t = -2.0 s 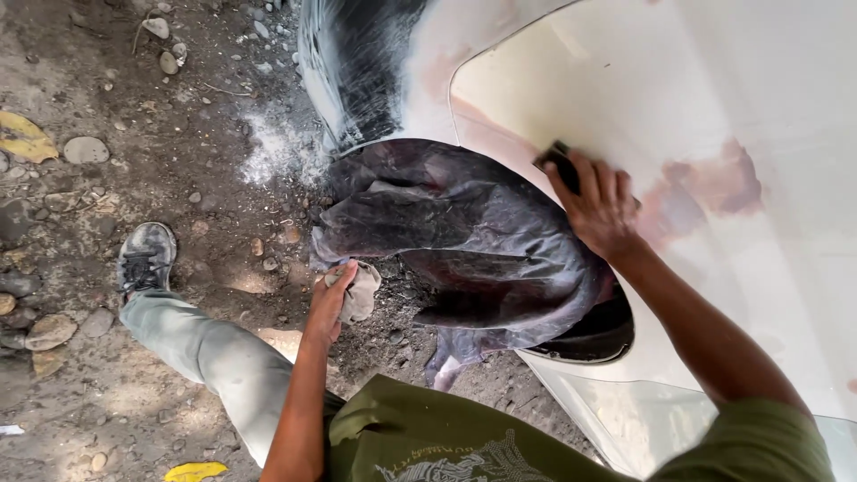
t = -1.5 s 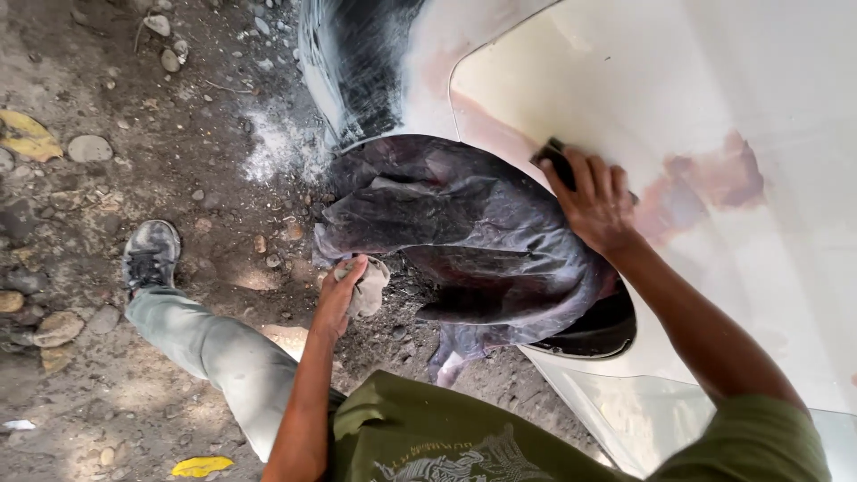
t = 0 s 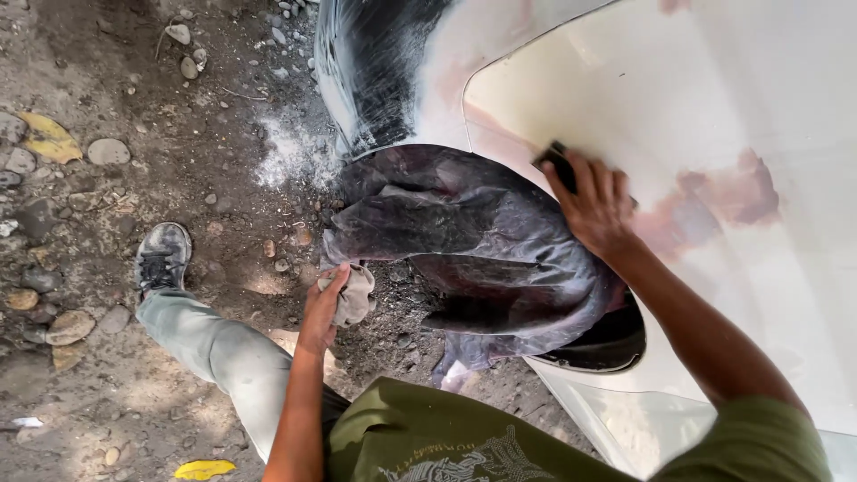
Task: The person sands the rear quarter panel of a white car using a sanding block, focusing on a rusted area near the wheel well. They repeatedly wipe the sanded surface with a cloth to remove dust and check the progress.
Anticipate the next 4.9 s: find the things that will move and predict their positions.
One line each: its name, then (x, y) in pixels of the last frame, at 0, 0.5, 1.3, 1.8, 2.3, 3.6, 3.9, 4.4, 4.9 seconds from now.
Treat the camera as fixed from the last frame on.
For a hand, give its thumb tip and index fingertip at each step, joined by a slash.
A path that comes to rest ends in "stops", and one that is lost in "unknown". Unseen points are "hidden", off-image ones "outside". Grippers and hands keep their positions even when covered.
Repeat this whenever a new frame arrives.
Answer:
black sanding block: (568, 170) (561, 166) (537, 145) (554, 150) (562, 160) (482, 121) (580, 171) (563, 167) (538, 150)
small beige wiping cloth: (352, 296) (349, 291) (349, 288) (347, 290) (335, 299) (361, 294) (345, 300) (338, 290) (342, 293)
left hand: (346, 264)/(356, 265) (342, 260)/(352, 262) (342, 261)/(356, 265) (338, 264)/(350, 266) (327, 270)/(339, 273) (354, 263)/(359, 261) (339, 270)/(348, 272) (333, 262)/(339, 260) (336, 264)/(342, 266)
right hand: (567, 186)/(549, 164) (553, 183)/(534, 158) (537, 171)/(515, 143) (543, 173)/(520, 147) (552, 176)/(532, 151) (479, 144)/(460, 114) (570, 186)/(547, 162) (559, 178)/(541, 158) (537, 167)/(515, 147)

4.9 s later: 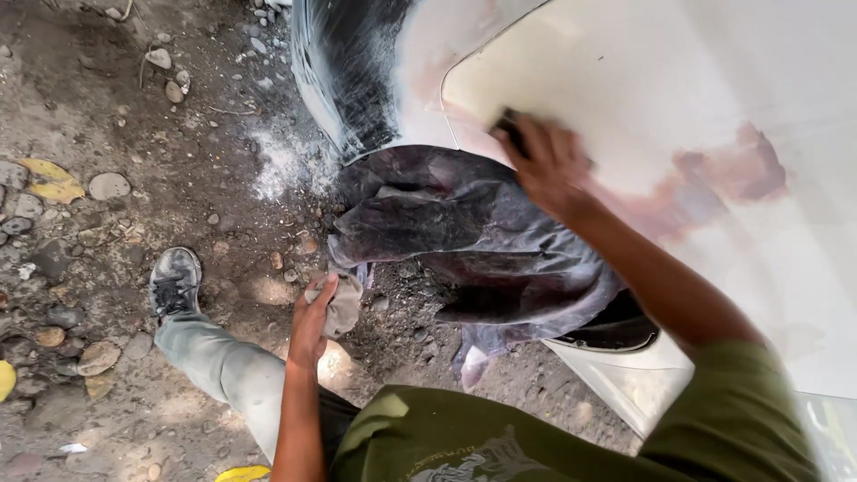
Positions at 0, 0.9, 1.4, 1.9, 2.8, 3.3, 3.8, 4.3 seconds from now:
black sanding block: (524, 137) (506, 128) (454, 115) (471, 126) (505, 132) (472, 124) (567, 366) (551, 346)
small beige wiping cloth: (340, 304) (352, 298) (360, 302) (366, 298) (378, 292) (379, 274) (483, 109) (563, 312)
left hand: (330, 277)/(338, 277) (345, 272)/(349, 271) (356, 278)/(361, 276) (361, 272)/(365, 272) (376, 268)/(380, 269) (374, 255)/(374, 255) (508, 116)/(476, 98) (535, 239)/(533, 240)
right hand: (525, 155)/(499, 137) (521, 153)/(482, 129) (468, 147)/(436, 119) (478, 142)/(458, 123) (519, 154)/(499, 130) (481, 149)/(459, 120) (558, 370)/(567, 345) (556, 348)/(551, 288)

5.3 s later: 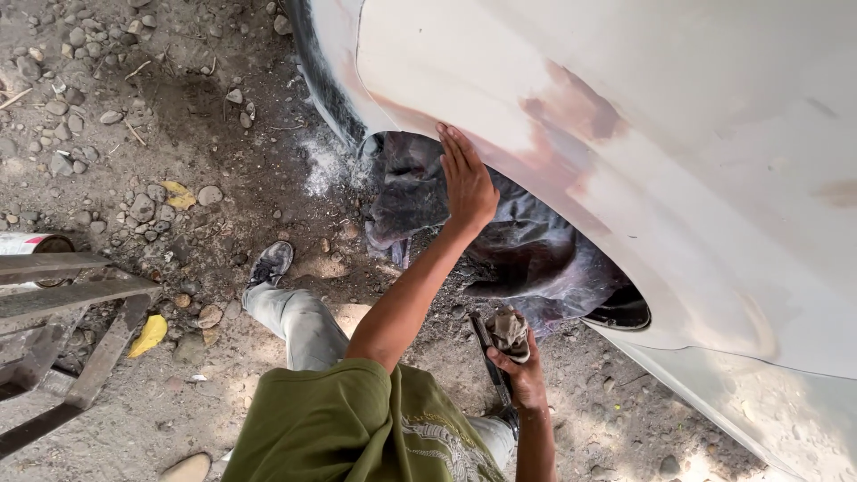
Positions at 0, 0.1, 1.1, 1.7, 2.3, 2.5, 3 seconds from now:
black sanding block: (490, 361) (492, 360) (523, 390) (504, 360) (494, 336) (510, 358) (601, 406)
small beige wiping cloth: (509, 332) (511, 332) (540, 359) (522, 336) (517, 316) (533, 335) (628, 387)
left hand: (476, 171)/(453, 129) (492, 182)/(470, 140) (595, 258)/(600, 219) (496, 175)/(479, 136) (429, 138)/(391, 92) (490, 170)/(452, 124) (621, 280)/(621, 229)
right hand: (489, 356)/(511, 314) (490, 354)/(514, 313) (519, 376)/(538, 342) (502, 352)/(524, 316) (489, 331)/(508, 311) (510, 348)/(531, 322) (601, 398)/(618, 373)

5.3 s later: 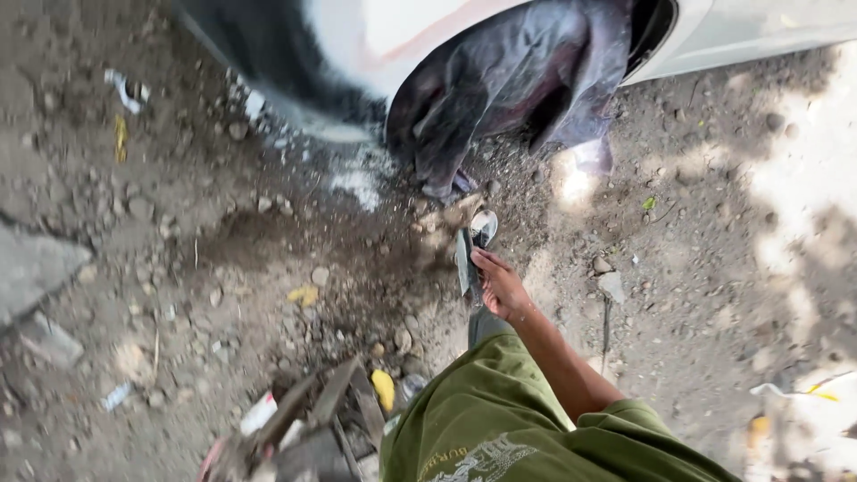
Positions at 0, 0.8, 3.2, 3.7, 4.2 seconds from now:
black sanding block: (467, 262) (492, 56) (471, 23) (453, 31) (506, 5)
left hand: (266, 415)/(256, 388) outside unknown
right hand: (477, 255)/(470, 250) (495, 51)/(512, 61) (481, 14)/(495, 23) (461, 20)/(475, 28) (490, 11)/(512, 6)

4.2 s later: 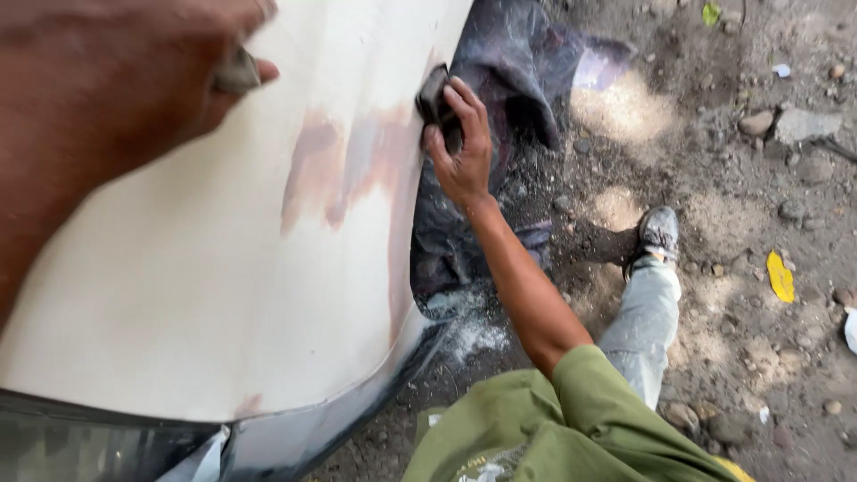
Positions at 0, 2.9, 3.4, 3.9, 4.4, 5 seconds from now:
black sanding block: (437, 103) (421, 168) (429, 161) (415, 214) (410, 241) (410, 255)
small beige wiping cloth: (236, 70) (216, 239) (234, 242) (241, 242) (239, 243) (248, 274)
left hand: (222, 72)/(215, 15) (212, 221)/(248, 191) (219, 237)/(236, 212) (218, 248)/(219, 223) (215, 249)/(224, 216) (210, 242)/(187, 249)
right hand: (427, 132)/(446, 95) (424, 136)/(440, 116) (433, 132)/(452, 109) (418, 190)/(433, 172) (408, 218)/(421, 198) (410, 218)/(423, 196)

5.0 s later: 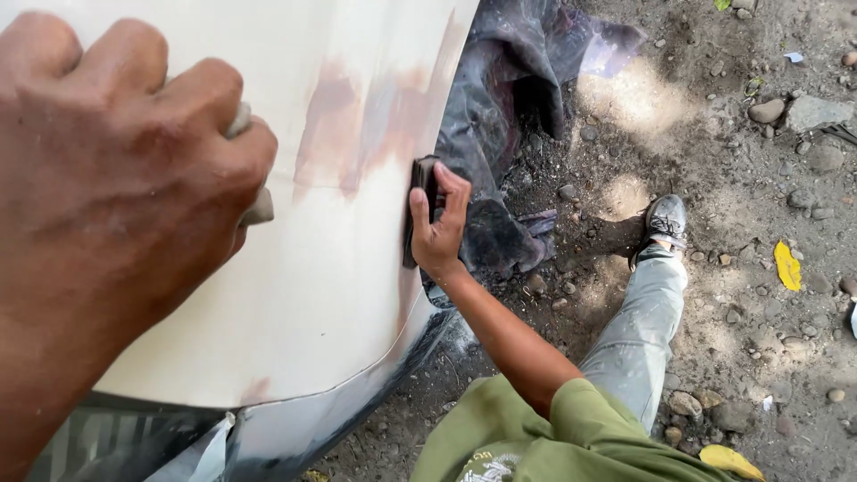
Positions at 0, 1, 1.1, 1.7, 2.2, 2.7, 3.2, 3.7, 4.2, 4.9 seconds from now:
black sanding block: (420, 210) (415, 208) (442, 102) (451, 61) (440, 81) (419, 160) (417, 177) (413, 197) (413, 228) (448, 93)
small beige wiping cloth: (254, 198) (249, 200) (256, 212) (254, 211) (254, 211) (244, 159) (250, 175) (248, 149) (241, 140) (250, 178)
left hand: (212, 157)/(185, 162) (202, 153)/(163, 172) (202, 160)/(167, 193) (197, 156)/(177, 176) (199, 161)/(168, 184) (231, 142)/(245, 56) (216, 144)/(245, 79) (240, 154)/(252, 115) (233, 141)/(255, 105) (219, 174)/(235, 97)
right hand: (421, 169)/(434, 148) (411, 193)/(427, 167) (448, 63)/(461, 52) (461, 19)/(472, 17) (451, 41)/(469, 20) (429, 120)/(449, 91) (424, 150)/(437, 131) (417, 175)/(435, 155) (411, 208)/(431, 183) (453, 60)/(473, 37)

